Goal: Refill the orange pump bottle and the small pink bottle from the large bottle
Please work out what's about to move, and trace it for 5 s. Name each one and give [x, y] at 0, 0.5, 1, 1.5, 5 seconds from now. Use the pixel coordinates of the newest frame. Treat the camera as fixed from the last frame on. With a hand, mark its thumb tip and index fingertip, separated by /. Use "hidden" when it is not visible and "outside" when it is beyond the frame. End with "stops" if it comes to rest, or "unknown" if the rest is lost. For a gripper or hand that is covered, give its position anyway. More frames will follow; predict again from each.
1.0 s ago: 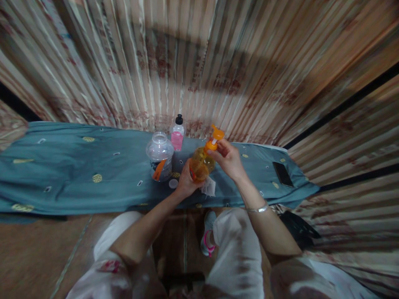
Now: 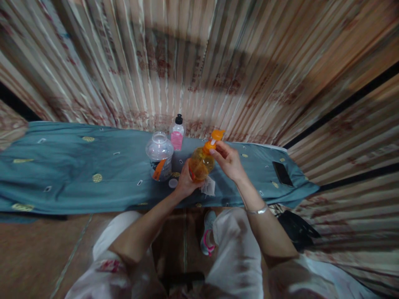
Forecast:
right hand: [208, 149]/[205, 149] [204, 149]/[205, 146] [205, 151]/[204, 146] [202, 150]/[204, 146] [203, 150]/[214, 133]

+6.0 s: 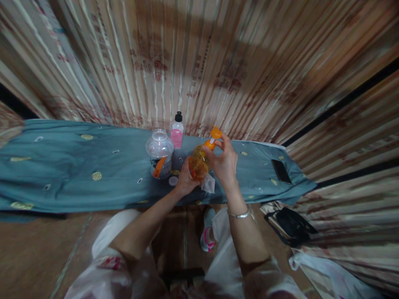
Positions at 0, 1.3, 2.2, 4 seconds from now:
orange translucent bottle: [199, 163] [199, 163] hidden [222, 132]
orange pump head: [214, 136] [214, 136] [220, 122] [231, 112]
right hand: [203, 145]/[214, 132] [203, 141]/[208, 143] [207, 129]/[210, 133] [220, 124]/[225, 123]

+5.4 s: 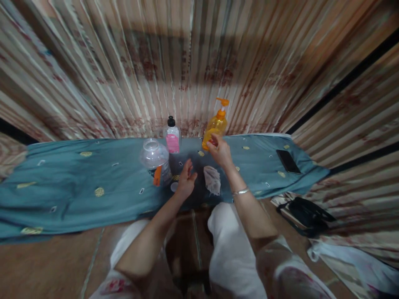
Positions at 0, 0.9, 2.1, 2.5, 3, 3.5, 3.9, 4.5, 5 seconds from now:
small clear bottle with pink label: [173, 140] [173, 140] [173, 141] [190, 149] [188, 184] [193, 195] [192, 203] [192, 198] [193, 197]
black bottle cap: [171, 121] [171, 121] [171, 123] [201, 130] [197, 164] [197, 173] [193, 172] [191, 167] [193, 167]
left hand: [195, 174]/[191, 159] [196, 202]/[200, 186] [193, 194]/[198, 183] [192, 191]/[187, 171] [197, 202]/[177, 173] [200, 206]/[186, 178] [201, 209]/[190, 184] [200, 204]/[189, 181] [201, 204]/[188, 180]
right hand: [206, 142]/[207, 134] [201, 160]/[199, 157] [164, 133]/[170, 121] [190, 138]/[198, 134] [182, 176]/[190, 170] [191, 175]/[191, 174] [191, 171]/[189, 172] [195, 166]/[196, 168] [193, 167]/[197, 168]

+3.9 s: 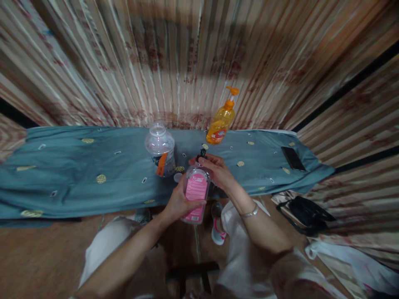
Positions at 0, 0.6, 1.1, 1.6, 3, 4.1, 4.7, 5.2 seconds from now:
small clear bottle with pink label: [196, 193] [196, 188] [196, 187] [196, 183] [197, 172] stops
black bottle cap: [202, 157] [200, 153] [201, 153] [199, 154] hidden [202, 148] stops
left hand: [205, 199]/[194, 174] [204, 194]/[193, 172] [205, 195]/[192, 171] [203, 193]/[188, 168] [205, 183]/[189, 162] stops
right hand: [197, 158]/[194, 161] [201, 154]/[201, 157] [200, 156]/[203, 157] [199, 156]/[198, 155] unknown

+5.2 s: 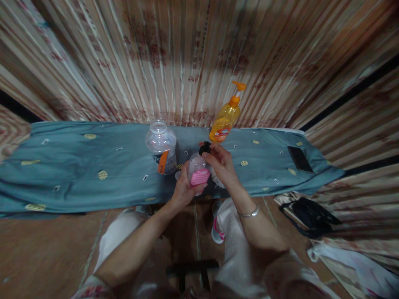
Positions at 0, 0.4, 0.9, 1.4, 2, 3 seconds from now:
small clear bottle with pink label: [199, 172] [199, 172] [199, 172] [199, 173] [198, 176] [191, 167]
black bottle cap: [205, 149] [205, 148] [206, 147] [206, 140] [192, 150] hidden
left hand: [206, 184]/[190, 161] [206, 184]/[190, 161] [206, 184]/[191, 161] [205, 186]/[190, 163] [204, 189]/[189, 165] [199, 180]/[184, 159]
right hand: [198, 153]/[202, 149] [199, 152]/[203, 149] [202, 150]/[205, 148] [201, 143]/[204, 141] [185, 152]/[191, 150] [204, 161]/[203, 162]

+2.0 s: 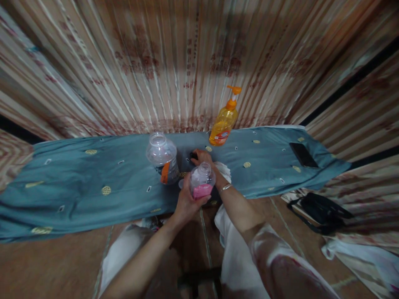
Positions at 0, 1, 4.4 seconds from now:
small clear bottle with pink label: [202, 183] [194, 175] [209, 155]
white tissue: [224, 172] [220, 180] [213, 182]
left hand: [209, 195]/[192, 172] [203, 187]/[186, 167] [175, 176]/[148, 162]
right hand: [186, 158]/[193, 156] [207, 166]/[206, 168] [204, 164]/[207, 156]

